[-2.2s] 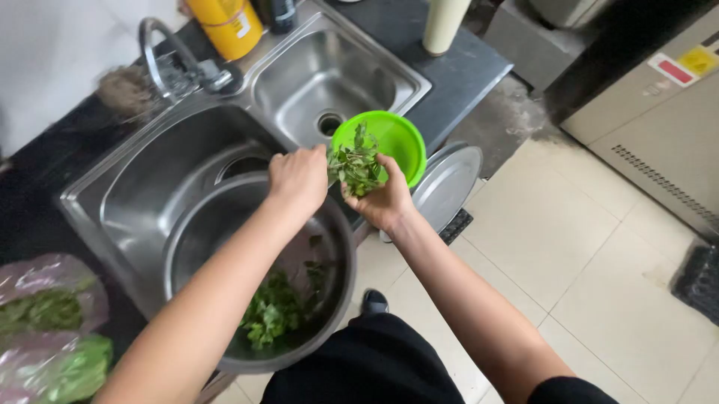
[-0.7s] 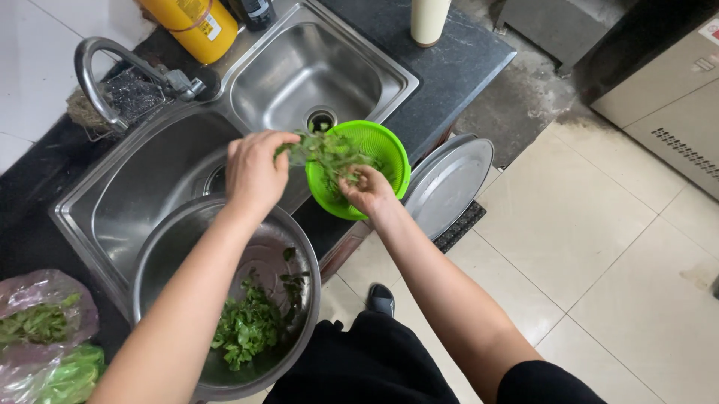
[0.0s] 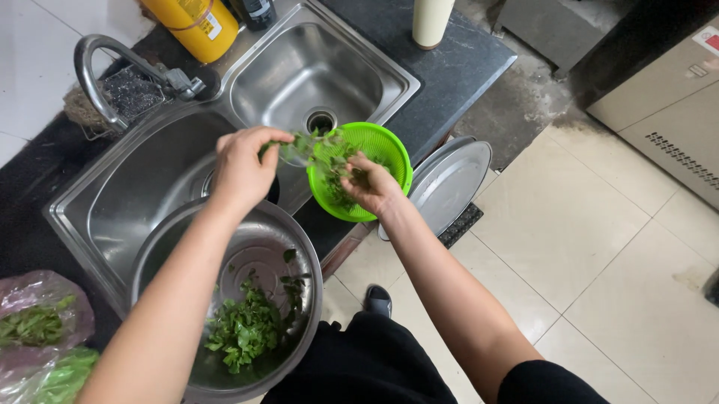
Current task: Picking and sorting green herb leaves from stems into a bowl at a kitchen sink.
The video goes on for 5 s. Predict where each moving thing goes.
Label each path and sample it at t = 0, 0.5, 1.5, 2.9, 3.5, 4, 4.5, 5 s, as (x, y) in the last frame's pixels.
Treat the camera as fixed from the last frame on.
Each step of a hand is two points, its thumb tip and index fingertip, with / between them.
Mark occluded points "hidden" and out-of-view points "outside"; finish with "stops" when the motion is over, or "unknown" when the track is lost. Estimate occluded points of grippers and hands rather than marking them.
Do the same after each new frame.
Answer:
leafy herb sprig: hidden hidden (329, 160) (190, 249) (169, 284) (162, 307) (173, 304) (175, 289)
leafy herb sprig: (303, 147) (300, 155) (279, 164) (143, 367) outside stops
left hand: (277, 147)/(289, 139) (281, 154)/(293, 147) (268, 174)/(272, 160) (148, 388)/(141, 379) (111, 356)/(99, 347) (153, 316)/(141, 317) (138, 311)/(131, 312) (139, 322)/(144, 309)
right hand: (353, 159)/(356, 148) (351, 145)/(382, 134) (333, 165)/(325, 169) (229, 257)/(241, 263) (212, 289)/(218, 281) (194, 306)/(194, 299) (209, 298)/(215, 287) (227, 281)/(234, 283)

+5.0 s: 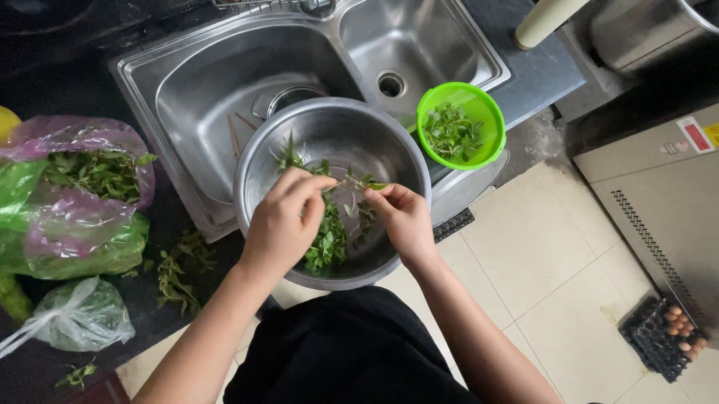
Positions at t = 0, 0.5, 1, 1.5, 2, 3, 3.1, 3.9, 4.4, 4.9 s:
leafy herb sprig: (337, 180) (332, 182) (343, 190) (348, 179) (342, 187) (336, 190) (335, 190) (332, 180) (322, 179) (322, 183)
left hand: (322, 192)/(329, 183) (333, 198)/(331, 189) (329, 206)/(326, 202) (281, 182)/(285, 173) (308, 195)/(306, 183) (314, 181)/(312, 180) (310, 182)/(307, 181) (302, 221)/(301, 211) (303, 176)/(283, 174) (300, 172)/(294, 174)
right hand: (369, 192)/(368, 197) (366, 198)/(366, 197) (373, 198)/(381, 199) (387, 194)/(390, 200) (382, 200)/(383, 198) (365, 202)/(369, 200) (363, 204)/(368, 201) (377, 192)/(380, 193) (359, 202)/(357, 209) (356, 207)/(359, 214)

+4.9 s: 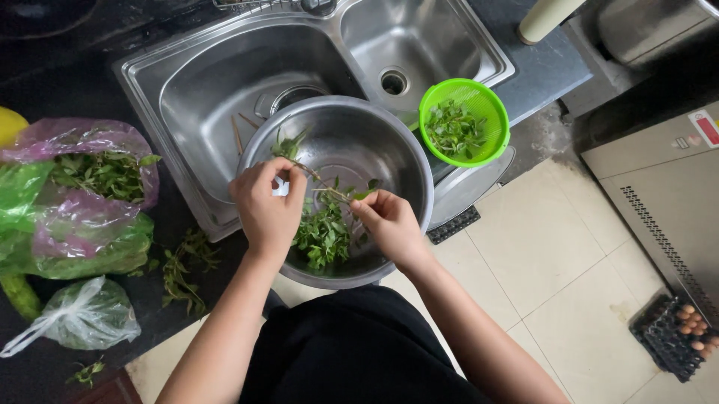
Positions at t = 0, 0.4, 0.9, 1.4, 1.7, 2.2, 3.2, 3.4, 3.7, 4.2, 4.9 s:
leafy herb sprig: (320, 180) (348, 175) (351, 181) (350, 184) (353, 188) (355, 179) (349, 182) (348, 179) (346, 181) (357, 179) (369, 180)
left hand: (298, 168)/(292, 171) (287, 208)/(275, 192) (307, 188)/(313, 162) (314, 194)/(314, 187) (282, 176)/(284, 173) (307, 207)/(301, 188) (303, 185)/(304, 174) (301, 188)/(300, 179) (296, 182)/(298, 175) (307, 197)/(308, 177) (298, 195)/(301, 190)
right hand: (355, 203)/(358, 210) (390, 191)/(391, 196) (385, 190)/(391, 197) (387, 192)/(393, 198) (386, 195)/(390, 202) (396, 191)/(399, 198) (386, 195)/(390, 200) (392, 187)/(394, 196) (388, 190)/(389, 199) (401, 186)/(403, 195) (402, 180)/(404, 188)

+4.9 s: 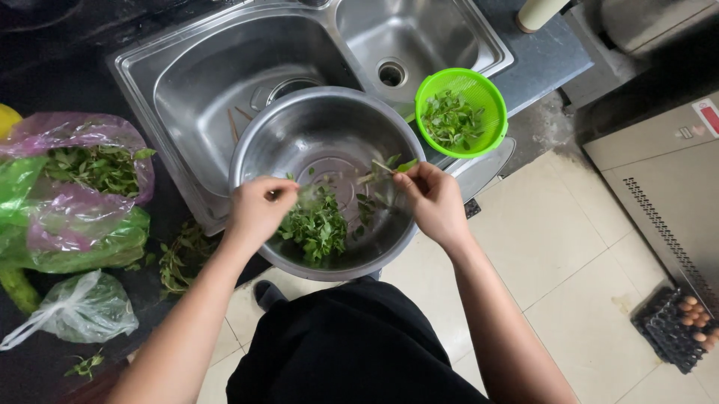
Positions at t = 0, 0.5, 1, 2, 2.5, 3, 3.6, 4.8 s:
leafy herb sprig: (365, 176) (361, 170) (364, 174) (377, 129) (262, 209) (170, 212) hidden hidden
leafy herb sprig: (182, 252) (182, 252) (182, 252) (182, 252) (182, 252) (141, 275) (141, 276) (316, 186)
left hand: (294, 192)/(298, 187) (296, 192)/(294, 173) (301, 191)/(311, 183) (303, 207)/(296, 186) (165, 265)/(139, 259) (112, 299)/(107, 294) (112, 305)/(107, 295) (294, 192)/(293, 185)
right hand: (398, 176)/(401, 184) (403, 175)/(403, 182) (407, 170)/(410, 180) (421, 157)/(417, 166) (298, 195)/(298, 195) (188, 193)/(186, 190) (159, 247)/(165, 247) (342, 184)/(341, 186)

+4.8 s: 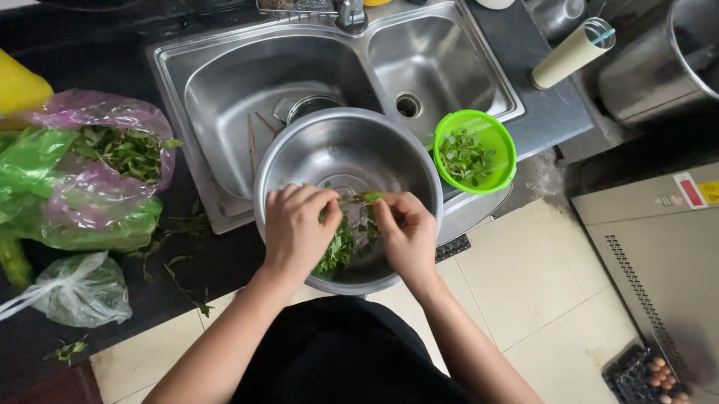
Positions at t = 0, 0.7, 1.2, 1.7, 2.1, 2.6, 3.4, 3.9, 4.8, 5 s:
leafy herb sprig: (353, 200) (345, 189) (345, 193) (339, 198) (360, 177) (365, 202) (371, 201) (369, 212) (383, 195) (383, 200)
left hand: (335, 201)/(335, 194) (366, 203)/(360, 190) (368, 211)/(365, 201) (350, 208)/(350, 205) (345, 220)/(327, 207) (331, 197)/(334, 173) (327, 205)/(337, 189) (344, 226)/(344, 223) (355, 221)/(356, 193) (351, 223)/(359, 217)
right hand: (380, 202)/(378, 204) (394, 196)/(385, 202) (388, 199)/(381, 201) (380, 199)/(373, 202) (407, 190)/(397, 192) (404, 197)/(397, 196) (403, 199)/(398, 197) (399, 203)/(393, 201) (408, 194)/(402, 193) (412, 192)/(406, 191)

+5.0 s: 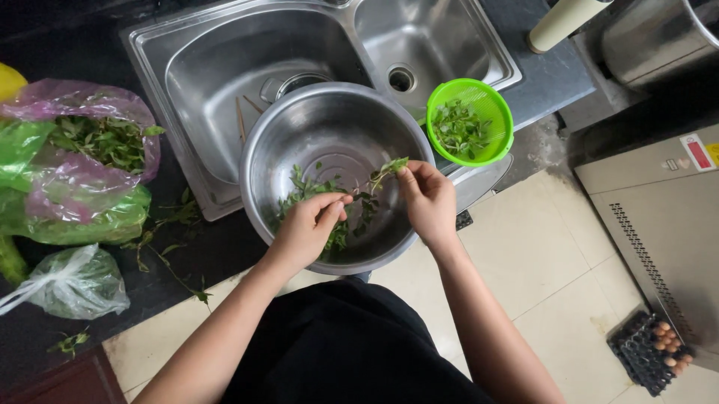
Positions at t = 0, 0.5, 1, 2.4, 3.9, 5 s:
leafy herb sprig: (374, 180) (365, 167) (414, 152) (158, 232) (158, 232) hidden
thin herb stem with few leaves: (178, 276) (178, 276) (178, 276) (147, 299) (340, 174) hidden
left hand: (340, 206)/(349, 199) (324, 180)/(324, 177) (310, 181)/(316, 177) (192, 295)/(184, 307) (300, 217)/(292, 196) (330, 223)/(334, 199)
right hand: (402, 169)/(396, 169) (404, 161)/(401, 161) (457, 150)/(449, 153) (178, 247)/(182, 237) (359, 170)/(352, 178) (463, 201)/(464, 195)

